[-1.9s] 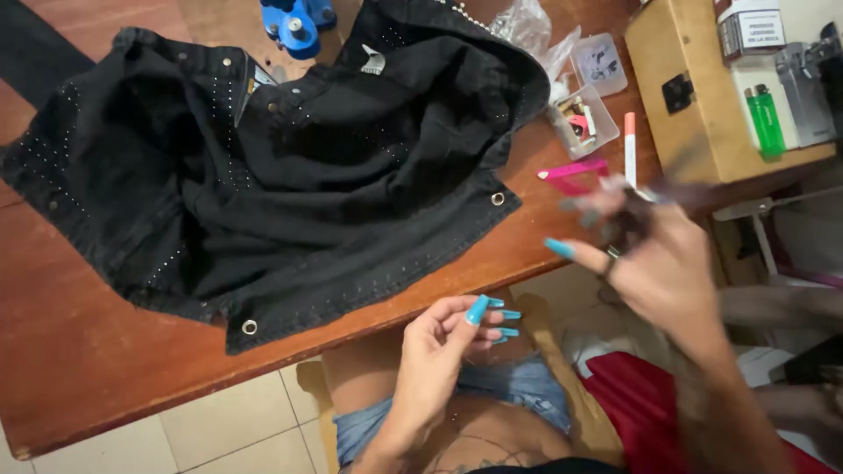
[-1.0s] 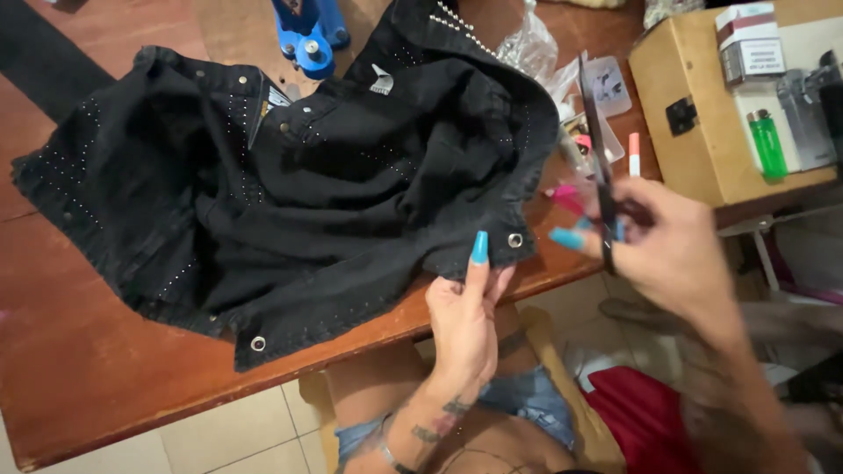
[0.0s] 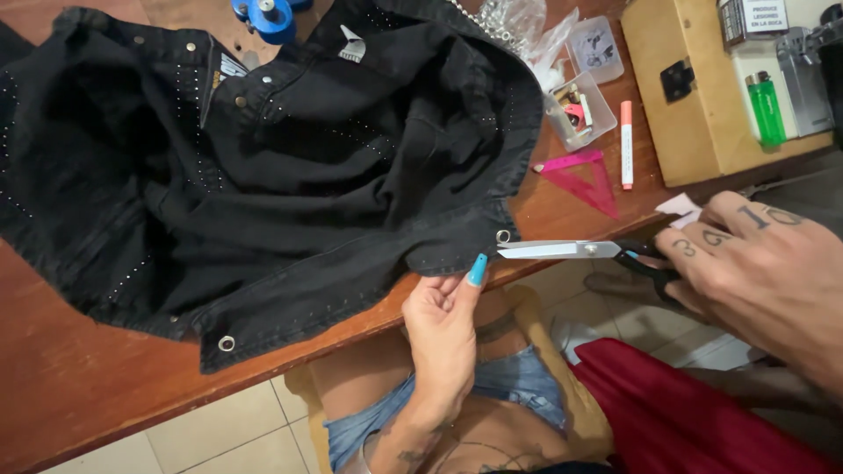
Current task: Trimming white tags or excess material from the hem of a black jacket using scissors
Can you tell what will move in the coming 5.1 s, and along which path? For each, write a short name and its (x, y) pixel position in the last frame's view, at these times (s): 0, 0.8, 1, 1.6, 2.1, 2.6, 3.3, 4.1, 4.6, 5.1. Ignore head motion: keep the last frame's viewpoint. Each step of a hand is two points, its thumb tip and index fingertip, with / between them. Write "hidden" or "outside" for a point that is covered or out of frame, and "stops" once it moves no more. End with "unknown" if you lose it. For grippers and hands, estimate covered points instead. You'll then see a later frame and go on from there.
black-handled scissors: (595, 249) (580, 245) (577, 249) (573, 252) (575, 250) (583, 245) (574, 244) (565, 250) stops
right hand: (669, 275)/(696, 254) (668, 227)/(686, 258) (662, 244)/(686, 261) (644, 260)/(661, 256) (639, 260)/(636, 251) (680, 252)/(644, 235) (696, 239)/(637, 228) (644, 264)/(627, 255) (644, 275)/(623, 256) (658, 261)/(627, 233)

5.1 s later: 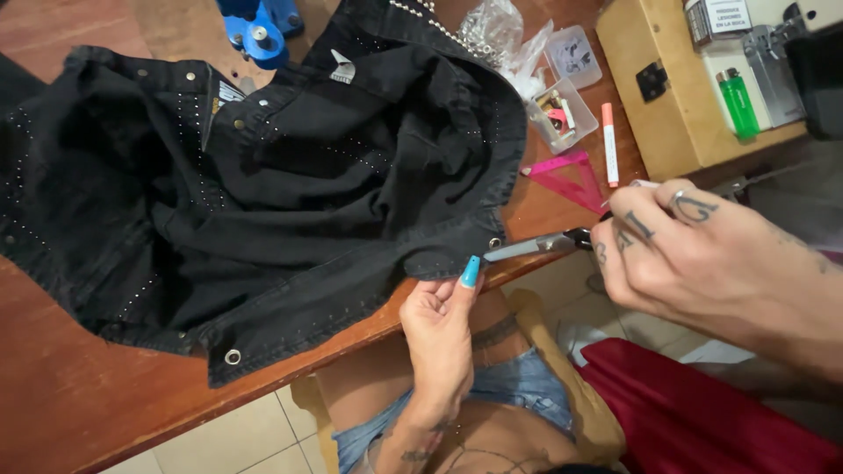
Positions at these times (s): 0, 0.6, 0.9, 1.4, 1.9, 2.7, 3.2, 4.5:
black-handled scissors: (551, 244) (574, 232) (558, 241) (545, 242) (538, 251) (533, 254) (541, 244) (535, 250)
left hand: (472, 273)/(469, 256) (453, 272)/(470, 269) (458, 273)/(472, 269) (459, 276)/(475, 268) (462, 277)/(475, 268) (463, 277)/(476, 270) stops
right hand: (640, 252)/(608, 226) (684, 231)/(645, 210) (684, 218)/(618, 218) (646, 234)/(614, 220) (635, 260)/(589, 242) (633, 295)/(640, 254) (645, 251)/(590, 228) (629, 266)/(592, 244)

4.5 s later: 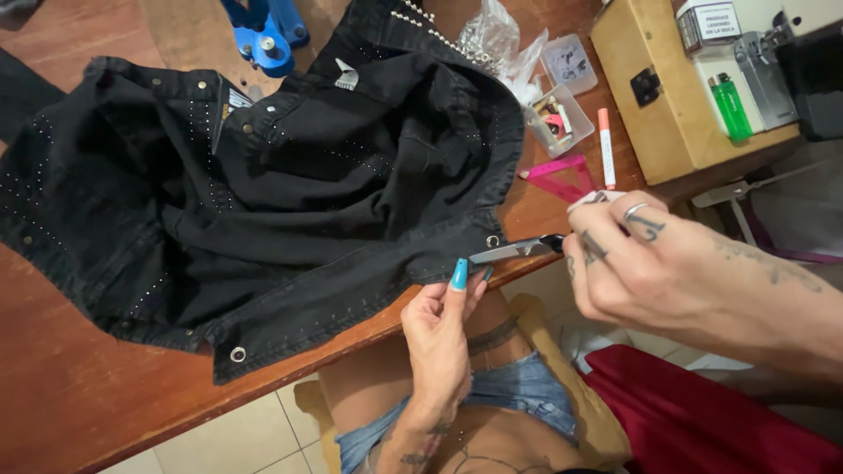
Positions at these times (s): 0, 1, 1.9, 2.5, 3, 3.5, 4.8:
black-handled scissors: (527, 248) (525, 255) (535, 240) (581, 225) (539, 238) (531, 231) (508, 254)
left hand: (459, 277)/(473, 275) (461, 279)/(474, 273) (457, 280)/(470, 277) (442, 280)/(455, 279) (445, 280)/(458, 269) (451, 287)/(459, 266) (458, 287)/(468, 271)
right hand: (618, 262)/(582, 241) (624, 269)/(625, 252) (652, 203)/(589, 207) (671, 202)/(698, 213) (639, 219)/(605, 204) (644, 215)/(588, 194) (596, 262)/(595, 245)

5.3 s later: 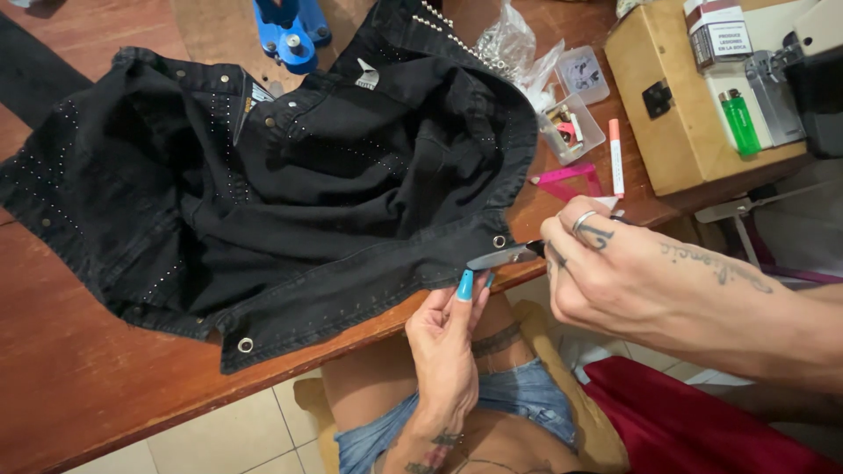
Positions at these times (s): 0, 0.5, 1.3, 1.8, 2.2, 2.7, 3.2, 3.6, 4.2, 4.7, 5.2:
black-handled scissors: (518, 253) (519, 250) (521, 256) (523, 252) (585, 209) (591, 239) (560, 289) (602, 157) (515, 91) (505, 92) (516, 92)
black studded denim jacket: (298, 187) (299, 186) (298, 187) (300, 186) (301, 185) (310, 170) (314, 162) (309, 165) (301, 166) stops
left hand: (468, 284)/(475, 269) (470, 285)/(479, 271) (470, 286)/(481, 274) (471, 285)/(481, 273) (459, 281)/(469, 264) (474, 283)/(459, 256) (450, 258)/(455, 244) (432, 213)/(446, 182) (406, 195)/(421, 181) (409, 193)/(418, 179) (439, 190)/(438, 177)
right hand: (607, 275)/(599, 249) (597, 245)/(622, 253) (602, 264)/(609, 262) (620, 266)/(610, 251) (674, 244)/(666, 173) (531, 253)/(558, 231) (510, 252)/(557, 236) (518, 196)/(543, 170) (479, 142)/(506, 123) (469, 136)/(497, 120) (482, 142)/(510, 123)

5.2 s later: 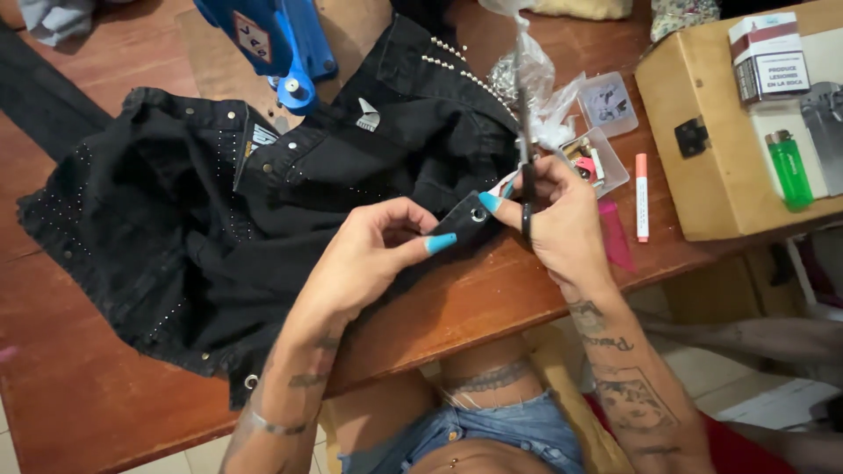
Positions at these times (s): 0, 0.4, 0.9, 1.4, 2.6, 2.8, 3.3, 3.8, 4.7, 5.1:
black-handled scissors: (524, 147) (535, 143) (534, 146) (644, 202) (499, 380) (494, 371) (464, 337) (532, 302) (569, 381) (551, 405)
left hand: (437, 248)/(438, 233) (426, 253)/(435, 232) (428, 255)/(437, 236) (462, 330)/(475, 311) (483, 392)/(489, 364) (462, 369)/(477, 351) (424, 337)/(430, 311) (444, 310)/(468, 275) (507, 441)/(500, 418) (487, 460)/(505, 454)
right hand: (485, 199)/(517, 178) (493, 196)/(524, 178) (494, 198)/(525, 180) (563, 229)/(601, 223) (559, 398)/(553, 377) (550, 392)/(552, 368) (595, 416)/(684, 333) (593, 286)/(584, 279) (575, 360)/(574, 342) (636, 365)/(598, 312)

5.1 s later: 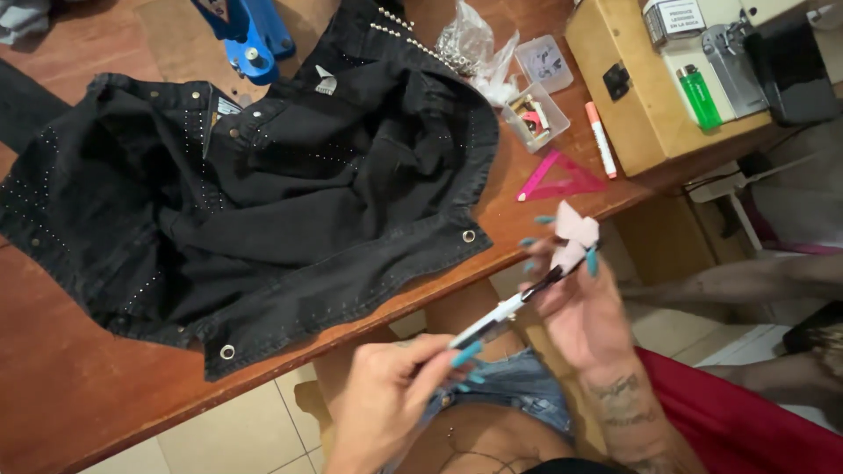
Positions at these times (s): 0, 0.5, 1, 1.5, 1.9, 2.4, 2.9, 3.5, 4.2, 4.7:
black-handled scissors: (511, 305) (476, 273) (449, 290) (481, 294) (510, 267) (558, 268) (570, 238) (516, 217) (536, 201) (507, 195)
left hand: (457, 355)/(475, 353) (449, 323)/(433, 295) (464, 343)/(451, 366) (459, 357)/(459, 399) (518, 343)/(526, 386) (598, 349)/(608, 379) (455, 306)/(468, 300) (428, 256)/(434, 269) (429, 266)/(415, 271) (426, 237)/(454, 300)
right hand: (579, 259)/(546, 227) (515, 293)/(512, 306) (503, 313)/(509, 332) (621, 242)/(544, 254) (484, 271)/(563, 223) (526, 229)/(514, 227) (514, 222)/(509, 233) (466, 208)/(472, 237) (493, 191)/(482, 217) (460, 192)/(465, 218)

